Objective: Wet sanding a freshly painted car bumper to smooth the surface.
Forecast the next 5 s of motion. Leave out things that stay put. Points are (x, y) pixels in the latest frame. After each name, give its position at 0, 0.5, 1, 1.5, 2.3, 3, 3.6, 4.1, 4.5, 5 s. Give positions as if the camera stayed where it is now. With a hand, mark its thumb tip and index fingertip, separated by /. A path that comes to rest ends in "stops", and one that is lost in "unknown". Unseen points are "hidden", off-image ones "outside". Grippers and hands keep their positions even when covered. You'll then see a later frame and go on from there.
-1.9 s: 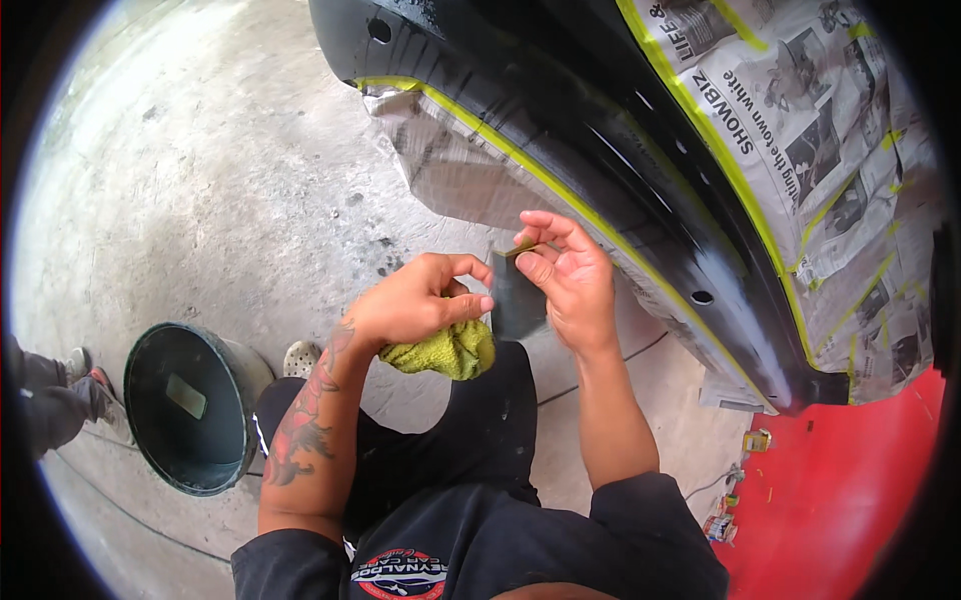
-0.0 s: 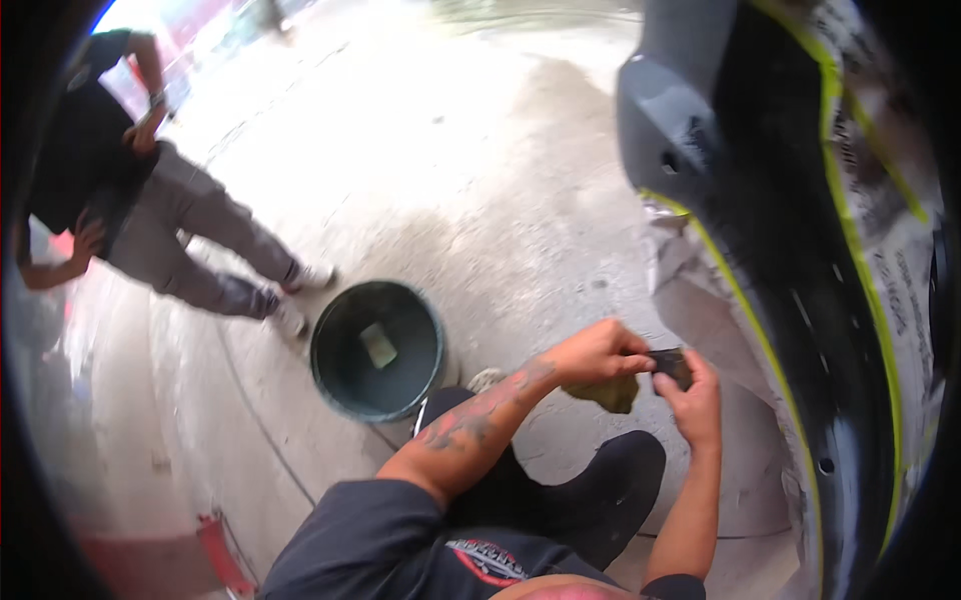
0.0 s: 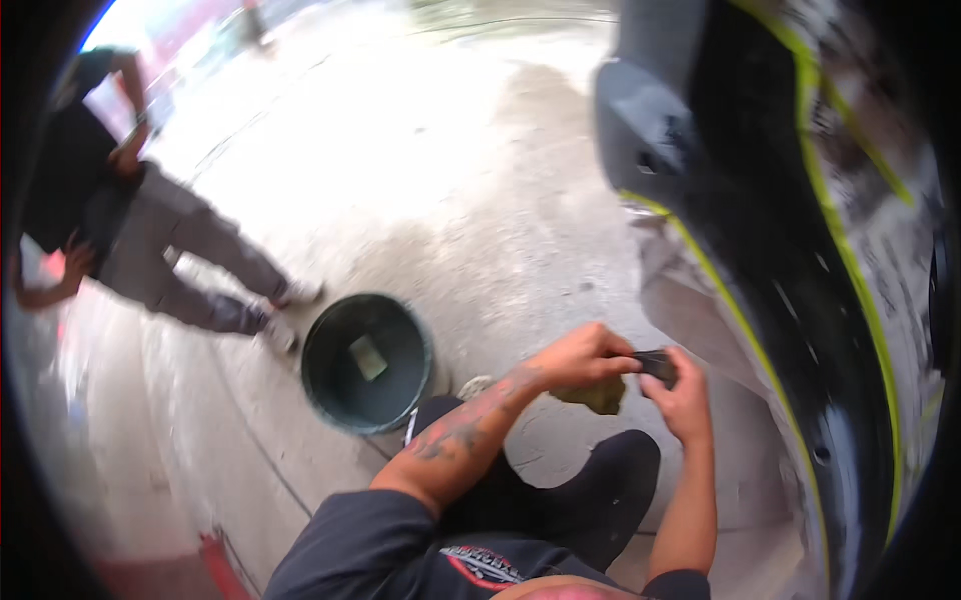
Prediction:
folded dark sandpaper: (655, 366) (818, 317) (813, 247) (825, 276) (806, 237) (811, 247) (830, 283) (830, 280) (820, 254) (819, 259)
yellow cloth: (593, 394) (584, 378) (593, 376) (589, 374) (612, 384) (606, 382) (557, 350) (548, 349) (562, 350) (552, 352)
left hand: (631, 362)/(624, 360) (617, 357)/(624, 337) (623, 356)/(628, 335) (618, 356)/(624, 335) (628, 368)/(637, 348) (626, 377)/(635, 360) (628, 382)/(639, 365) (627, 381)/(638, 362) (635, 386)/(646, 368) (625, 387)/(636, 368)
right hand: (640, 371)/(647, 360) (810, 315)/(817, 291) (819, 257)/(822, 253) (830, 264)/(829, 264) (818, 241)/(818, 237) (819, 244)/(823, 247) (832, 282)/(833, 269) (827, 269)/(829, 260) (822, 249)/(821, 246) (826, 259)/(823, 253)

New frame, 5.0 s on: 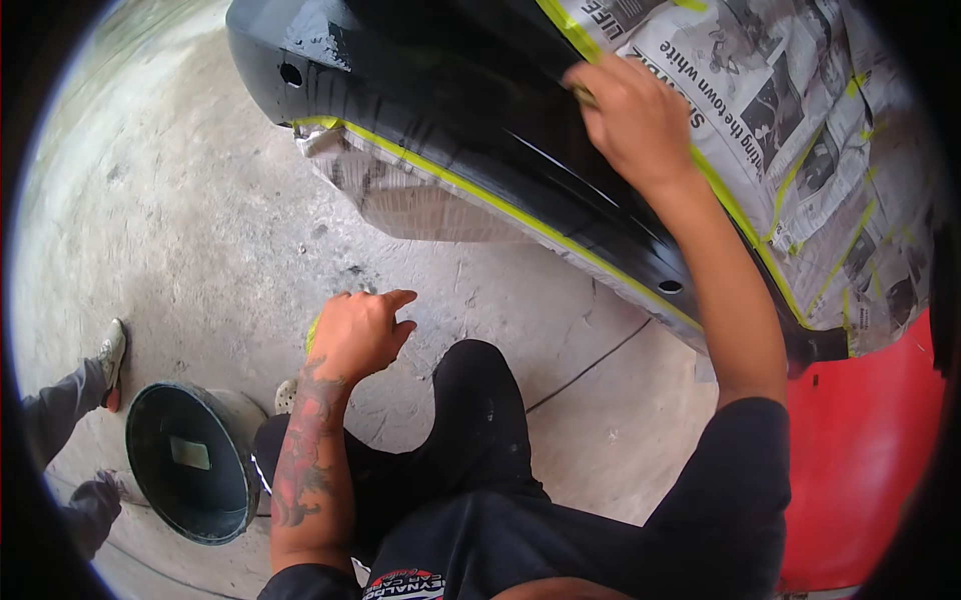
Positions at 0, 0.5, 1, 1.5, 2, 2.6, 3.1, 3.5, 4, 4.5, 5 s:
folded dark sandpaper: (583, 94) (583, 89) (600, 102) (560, 67) (585, 84) (587, 84) (573, 89) (607, 116) (587, 98) (569, 73) (592, 103)
right hand: (592, 92)/(586, 87) (593, 90)/(591, 81) (597, 95)/(596, 85) (571, 73)/(567, 57) (587, 90)/(585, 78) (583, 81)/(582, 77) (589, 85)/(586, 84) (612, 106)/(610, 104) (597, 94)/(593, 91) (571, 73)/(568, 65) (594, 90)/(587, 86)

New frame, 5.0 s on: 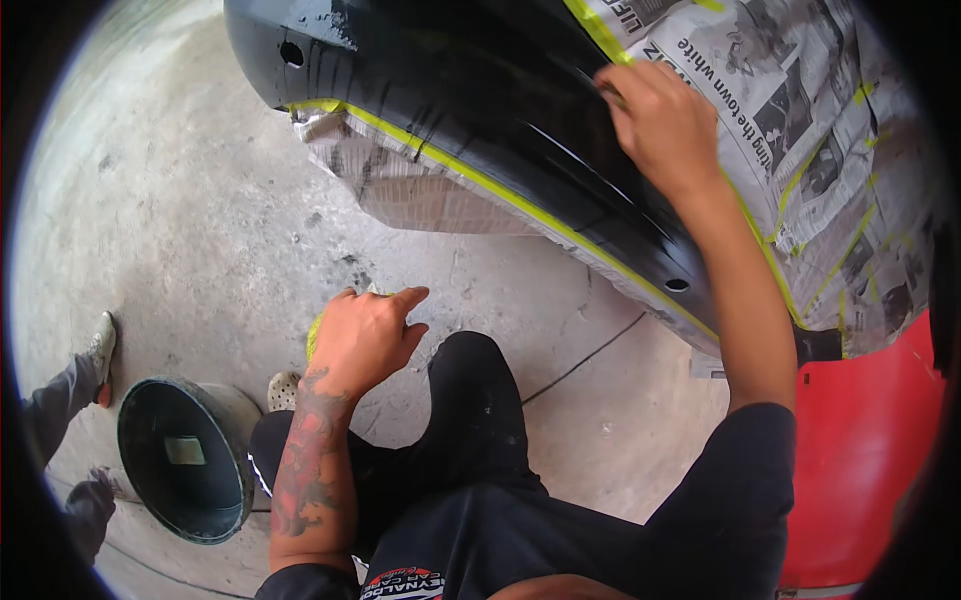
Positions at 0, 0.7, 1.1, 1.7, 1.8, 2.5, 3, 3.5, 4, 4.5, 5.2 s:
folded dark sandpaper: (611, 96) (610, 96) (597, 73) (590, 62) (563, 42) (627, 107) (731, 257) (597, 416) (736, 257) (636, 147) (625, 105)
yellow cloth: (315, 336) (324, 336) (331, 331) (337, 335) (341, 333) (334, 327) (329, 289) (524, 44) (616, 313) (428, 353) (424, 342)
left hand: (416, 325)/(419, 292) (425, 331)/(428, 294) (430, 327)/(432, 293) (441, 335)/(445, 299) (437, 334)/(443, 298) (436, 323)/(438, 288) (285, 211)/(291, 176) (559, 82)/(522, 50) (597, 337)/(620, 308) (429, 367)/(430, 348) (422, 354)/(422, 333)
right hand: (614, 82)/(607, 78) (617, 90)/(614, 79) (611, 76)/(609, 65) (592, 59)/(588, 52) (580, 38)/(579, 39) (612, 88)/(608, 74) (726, 245)/(727, 240) (591, 413)/(595, 393) (730, 250)/(738, 230) (656, 154)/(643, 138) (626, 103)/(624, 90)

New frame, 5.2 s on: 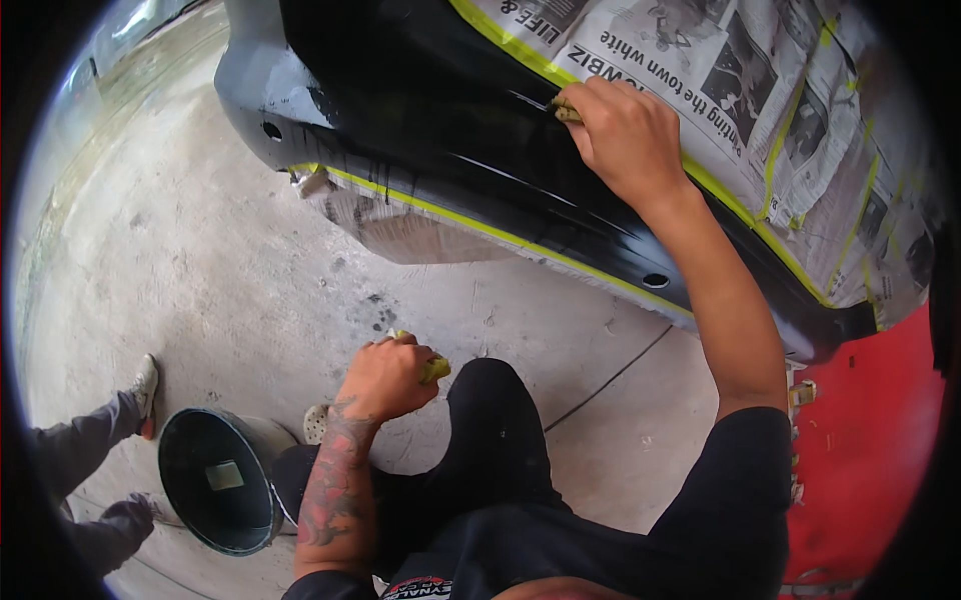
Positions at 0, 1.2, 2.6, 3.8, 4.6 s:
folded dark sandpaper: (568, 112) (549, 106) (579, 120) (524, 94) (688, 376)
yellow cloth: (429, 366) (425, 365) (427, 368) (446, 364) (323, 199)
left hand: (428, 377)/(428, 359) (424, 377)/(420, 364) (424, 380)/(419, 366) (438, 379)/(432, 364) (332, 215)/(326, 171)
right hand: (569, 111)/(563, 99) (546, 94)/(535, 86) (577, 103)/(568, 98) (541, 94)/(530, 85) (673, 364)/(685, 336)

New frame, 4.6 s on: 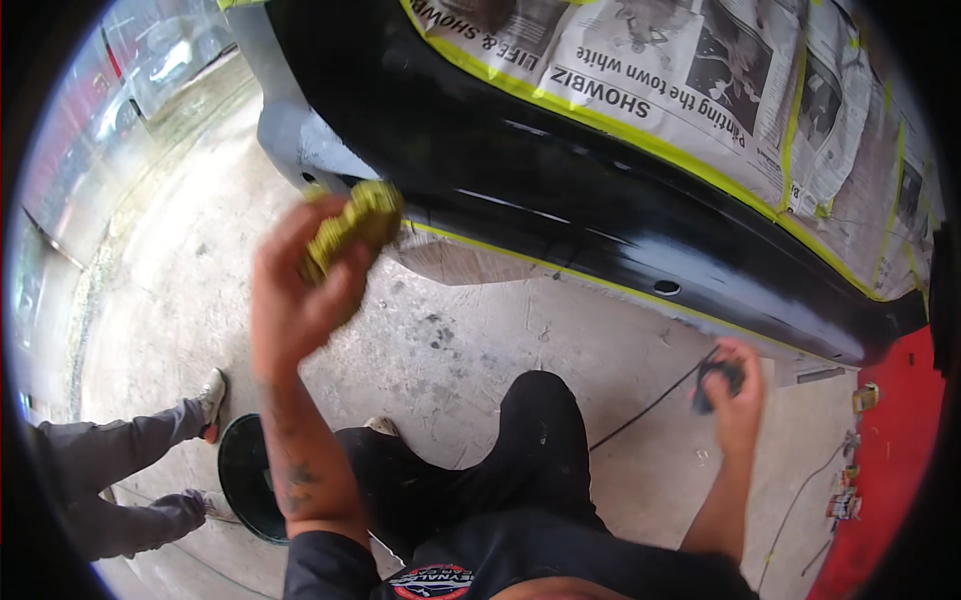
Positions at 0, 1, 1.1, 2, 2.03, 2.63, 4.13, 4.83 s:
folded dark sandpaper: (718, 384) (523, 384) (515, 385) (516, 337) (528, 335) (524, 362) (524, 101) (513, 102)
yellow cloth: (353, 232) (500, 400) (491, 396) (450, 374) (448, 374) (486, 406) (476, 371) (483, 372)
left hand: (360, 245)/(353, 210) (504, 406)/(514, 364) (501, 407)/(500, 368) (465, 343)/(465, 331) (464, 341)/(464, 330) (503, 374)/(485, 377) (480, 355)/(475, 318) (487, 359)/(484, 324)
right hand: (702, 371)/(714, 342) (529, 411)/(520, 355) (513, 408)/(513, 357) (525, 340)/(528, 321) (526, 337)/(527, 319) (516, 371)/(519, 348) (529, 112)/(538, 99) (533, 114)/(543, 109)

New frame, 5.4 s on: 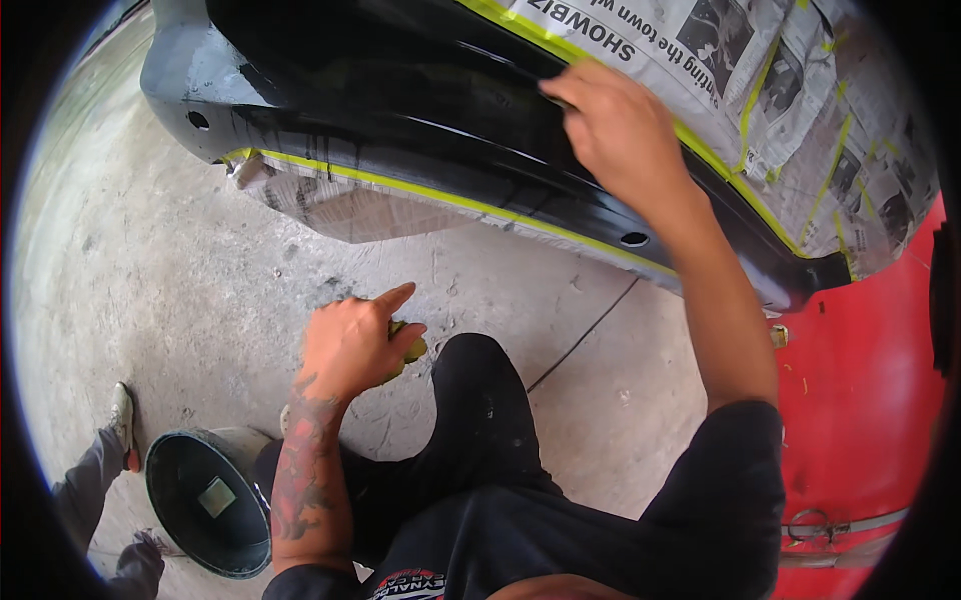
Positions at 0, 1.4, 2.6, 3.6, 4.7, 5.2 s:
folded dark sandpaper: (559, 99) (537, 91) (570, 92) (586, 82) (562, 80) (559, 74)
yellow cloth: (408, 343) (420, 347) (430, 358) (427, 360) (417, 361) (427, 350)
left hand: (414, 329)/(404, 289) (426, 333)/(420, 298) (437, 348)/(429, 315) (436, 347)/(430, 314) (426, 349)/(420, 315) (433, 340)/(427, 306)
right hand: (562, 101)/(547, 84) (567, 97)/(536, 79) (575, 101)/(552, 73) (584, 83)/(594, 72) (567, 84)/(570, 72) (556, 77)/(558, 66)

